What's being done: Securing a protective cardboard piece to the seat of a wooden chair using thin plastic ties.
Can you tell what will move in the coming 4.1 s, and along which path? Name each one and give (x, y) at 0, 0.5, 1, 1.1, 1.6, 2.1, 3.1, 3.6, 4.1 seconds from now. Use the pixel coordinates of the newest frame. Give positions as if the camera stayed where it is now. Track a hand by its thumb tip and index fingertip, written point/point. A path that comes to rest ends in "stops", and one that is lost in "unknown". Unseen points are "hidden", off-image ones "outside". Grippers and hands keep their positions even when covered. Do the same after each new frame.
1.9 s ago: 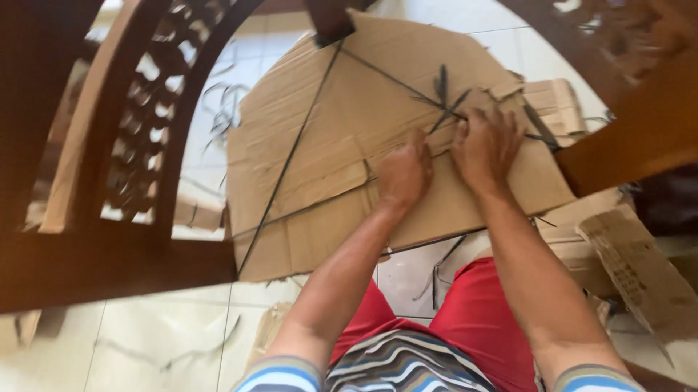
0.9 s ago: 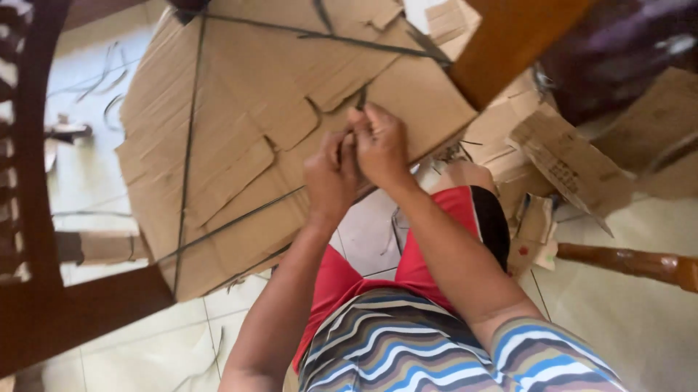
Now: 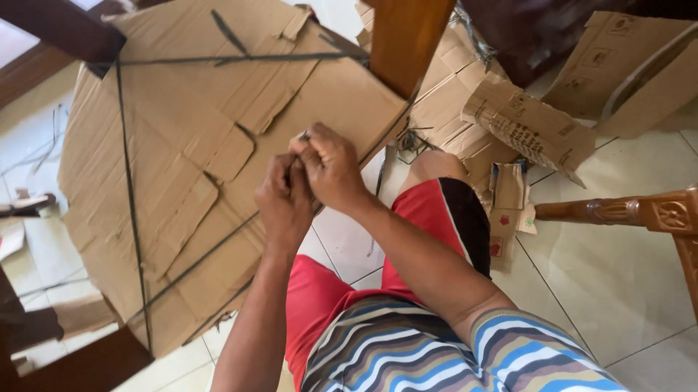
long black plastic tie: (224, 242) (248, 225) (257, 212) (297, 142) (293, 142) (302, 134) (247, 226) (248, 224) (237, 227)
tangled bunch of black ties: (476, 39) (476, 39) (476, 39) (476, 39) (470, 23) (533, 59) (602, 102) (529, 158) (479, 160)
right hand: (294, 137)/(297, 154) (407, 158)/(397, 155) (492, 103)/(482, 103) (501, 77)/(494, 75) (495, 65)/(491, 59) (566, 74)/(561, 83) (672, 106)/(646, 112) (530, 171)/(527, 172) (432, 175)/(432, 172)

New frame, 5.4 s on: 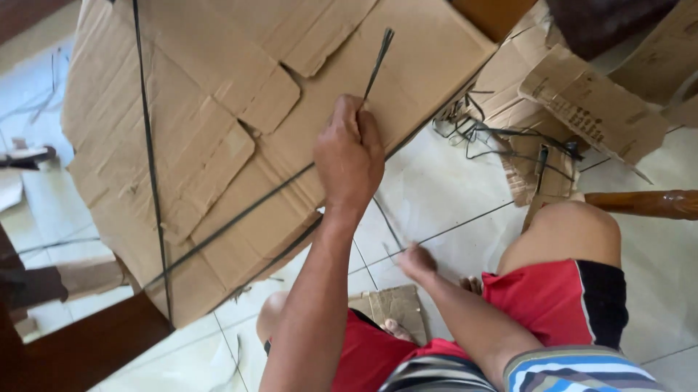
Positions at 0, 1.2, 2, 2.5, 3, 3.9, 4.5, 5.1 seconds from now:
long black plastic tie: (273, 193) (270, 209) (266, 226) (273, 225) (278, 221) (276, 230) (262, 266) (265, 276)
short black plastic tie: (390, 229) (408, 200) (591, 275) (589, 344) outside (563, 282) (419, 206) (416, 204)
left hand: (359, 114)/(365, 112) (360, 114)/(367, 126) (360, 124)/(363, 137) (362, 126)/(362, 148) (365, 126)/(361, 147) (373, 127)/(378, 137) (414, 148)/(409, 155) (427, 158)/(424, 172)
right hand: (406, 258)/(409, 257) (438, 211)/(425, 217) (639, 280)/(615, 265) (630, 302)/(601, 296) outside (579, 247)/(556, 240) (422, 240)/(406, 231) (413, 241)/(406, 243)

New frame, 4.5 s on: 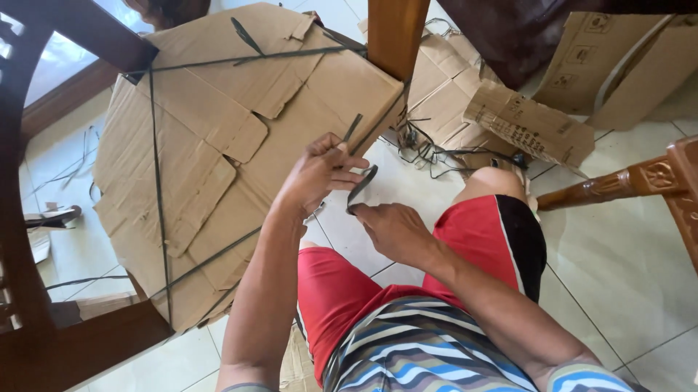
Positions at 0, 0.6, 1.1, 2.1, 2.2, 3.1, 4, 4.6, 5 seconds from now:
long black plastic tie: (238, 242) (239, 248) (243, 238) (253, 231) (254, 231) (254, 236) (252, 245) stops
short black plastic tie: (358, 191) (356, 189) (410, 174) (456, 172) (461, 173) (383, 204) (375, 253) (373, 257) (383, 197)
left hand: (346, 146)/(344, 152) (356, 152)/(356, 163) (337, 138)/(339, 143) (339, 138)/(335, 152) (339, 139)/(335, 152) (350, 161)/(360, 172) (352, 162)/(356, 170) (356, 160)/(363, 167) (362, 162)/(366, 173)
right hand: (365, 218)/(355, 214) (362, 223)/(357, 225) (478, 177)/(475, 176) (582, 129)/(576, 119) (599, 129)/(601, 115) (405, 136)/(388, 131) (376, 170)/(367, 181) (362, 179)/(354, 194) (401, 146)/(383, 126)

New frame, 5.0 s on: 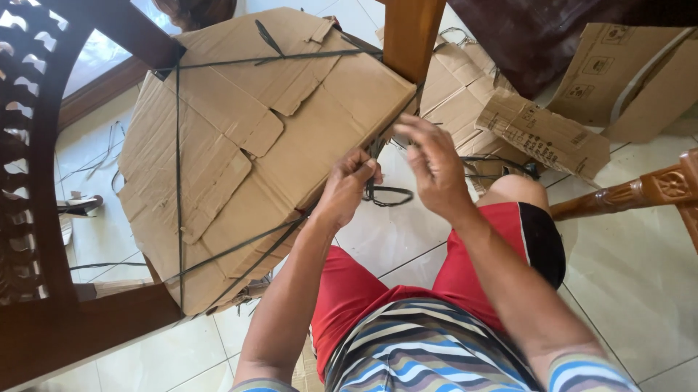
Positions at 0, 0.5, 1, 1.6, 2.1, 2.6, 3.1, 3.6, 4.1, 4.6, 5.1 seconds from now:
short black plastic tie: (393, 196) (380, 236) (369, 228) (391, 222) (333, 253) (337, 261) (343, 264) (334, 259) (384, 185) (363, 179) (341, 190)
left hand: (373, 161)/(376, 172) (380, 174)/(381, 181) (378, 171)/(377, 175) (381, 171)/(378, 175) (370, 172)/(373, 178) (371, 180)/(374, 189) (370, 181)/(375, 191) (372, 178)/(375, 183) (374, 181)/(375, 183) (348, 190)/(347, 187) (341, 194)/(344, 193)
right hand: (411, 145)/(395, 126) (378, 166)/(367, 154) (383, 165)/(380, 160) (384, 166)/(389, 174) (392, 158)/(390, 171) (381, 176)/(379, 143) (379, 176)/(386, 181) (379, 174)/(379, 184) (392, 170)/(389, 191) (388, 166)/(381, 175) (351, 197)/(336, 178)

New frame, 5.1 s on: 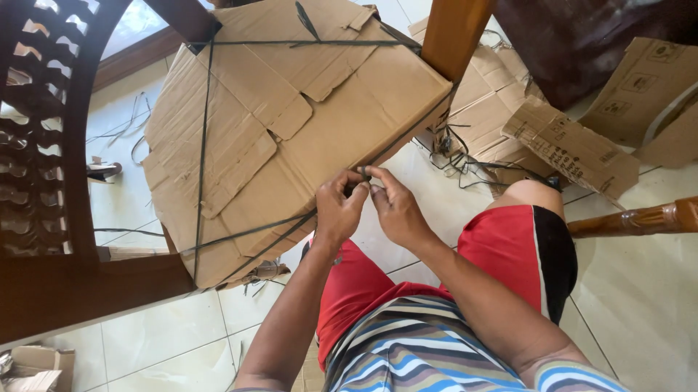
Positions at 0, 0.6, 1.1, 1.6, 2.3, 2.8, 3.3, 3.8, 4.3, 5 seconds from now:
short black plastic tie: (365, 180) (371, 181) (378, 182) (374, 178) (341, 263) (345, 257) (344, 251) (347, 259) (339, 261) (384, 189)
left hand: (365, 184)/(368, 183) (365, 181)/(370, 186) (373, 183)/(374, 188) (371, 183)/(372, 186) (369, 175)/(373, 178) (367, 174)/(373, 176) (370, 176)/(374, 180) (366, 176)/(372, 181) (379, 184)/(380, 187) (376, 196)/(374, 203)
right hand: (375, 187)/(361, 167) (373, 192)/(379, 188) (379, 174)/(379, 179) (379, 180)/(377, 181) (379, 174)/(375, 174) (374, 177)/(376, 174) (380, 176)/(373, 182) (388, 174)/(381, 176) (401, 162)/(397, 163) (400, 161)/(390, 170)

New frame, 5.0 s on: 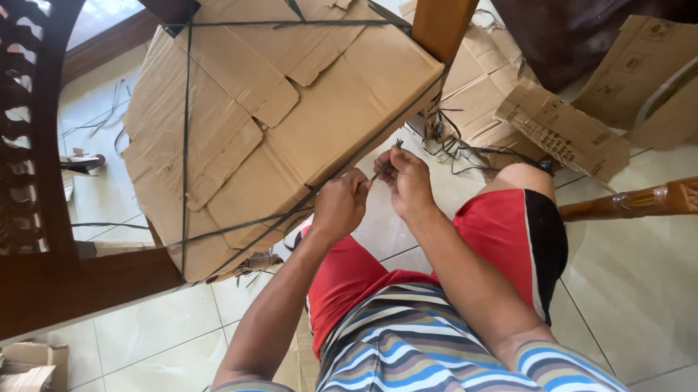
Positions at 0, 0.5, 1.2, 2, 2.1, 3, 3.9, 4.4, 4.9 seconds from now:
long black plastic tie: (273, 218) (272, 221) (278, 203) (287, 161) (292, 157) (282, 161) (270, 169) (246, 138) (267, 158)
short black plastic tie: (376, 176) (366, 226) (453, 129) (507, 53) (492, 51) (446, 90) (446, 100) (374, 55) (417, 62)
left hand: (368, 184)/(366, 191) (359, 160)/(364, 166) (405, 154)/(404, 151) (389, 86)/(391, 88) (390, 86)/(390, 90) (405, 93)/(402, 93) (385, 100)/(381, 98) (324, 39)/(325, 34) (345, 58)/(347, 55)
right hand: (392, 147)/(382, 157) (350, 233)/(352, 240) (498, 109)/(485, 123) (428, 95)/(440, 39) (414, 89)/(415, 40) (470, 85)/(470, 91) (485, 104)/(485, 106) (400, 65)/(395, 62) (475, 88)/(469, 75)

